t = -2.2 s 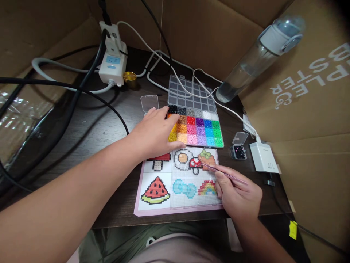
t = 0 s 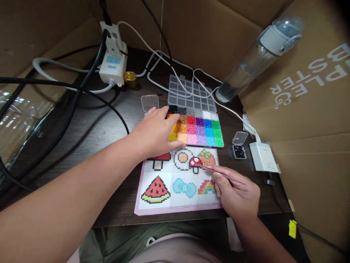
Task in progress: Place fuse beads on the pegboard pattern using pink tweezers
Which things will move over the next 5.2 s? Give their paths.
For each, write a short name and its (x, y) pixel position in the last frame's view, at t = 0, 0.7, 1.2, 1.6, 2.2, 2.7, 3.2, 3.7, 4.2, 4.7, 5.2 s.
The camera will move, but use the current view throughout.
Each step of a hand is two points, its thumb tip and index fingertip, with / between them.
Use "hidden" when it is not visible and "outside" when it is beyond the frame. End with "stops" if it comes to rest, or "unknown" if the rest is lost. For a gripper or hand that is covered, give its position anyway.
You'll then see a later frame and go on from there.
pink tweezers: (222, 175) (224, 174) (222, 175) (222, 174) (238, 167) (216, 122) (209, 121) stops
right hand: (214, 173)/(208, 168) (214, 173)/(210, 167) (213, 173)/(209, 169) (213, 173)/(208, 168) (229, 163)/(227, 157) (210, 119)/(206, 117) (201, 117)/(198, 119) stops

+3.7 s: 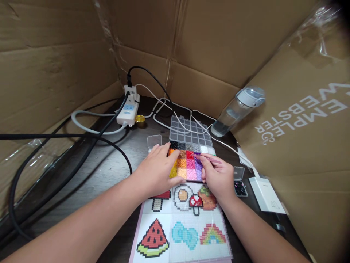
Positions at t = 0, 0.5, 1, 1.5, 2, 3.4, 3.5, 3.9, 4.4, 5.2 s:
pink tweezers: (209, 159) (209, 157) (209, 158) (209, 158) (209, 158) (231, 170) (237, 183) (234, 218) (230, 220) (229, 220)
right hand: (200, 155)/(197, 156) (200, 155)/(198, 155) (200, 155)/(198, 156) (200, 155)/(197, 155) (199, 155)/(197, 156) (221, 166)/(219, 164) (227, 180)/(224, 175) (224, 212)/(219, 208) (218, 215)/(212, 208) (218, 214)/(212, 209)

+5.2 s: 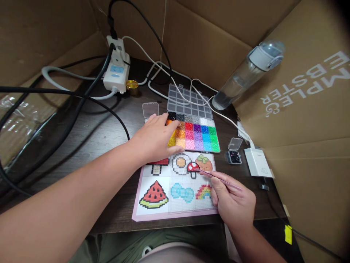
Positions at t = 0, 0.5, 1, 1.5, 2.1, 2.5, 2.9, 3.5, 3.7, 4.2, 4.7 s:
pink tweezers: (221, 180) (225, 179) (230, 176) (240, 159) (207, 128) (205, 128) (206, 128) (206, 128) (206, 128) (208, 128) (234, 147)
right hand: (211, 177)/(207, 172) (218, 175)/(214, 171) (222, 171)/(217, 167) (232, 156)/(229, 150) (200, 123)/(197, 125) (198, 122)/(195, 124) (199, 122)/(196, 125) (198, 123)/(195, 126) (199, 122)/(196, 126) (200, 123)/(197, 125) (227, 143)/(223, 140)

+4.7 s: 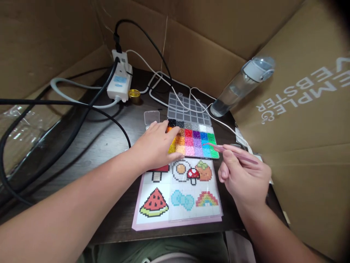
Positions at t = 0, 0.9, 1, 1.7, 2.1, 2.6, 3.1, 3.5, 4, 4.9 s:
pink tweezers: (232, 154) (221, 185) (220, 185) (221, 184) (221, 184) (221, 185) (223, 182) (220, 179) stops
right hand: (226, 151)/(222, 147) (213, 183)/(208, 179) (213, 183)/(208, 179) (214, 184)/(209, 178) (214, 183)/(210, 179) (213, 184)/(207, 180) (215, 181)/(211, 177) (215, 176)/(210, 172) stops

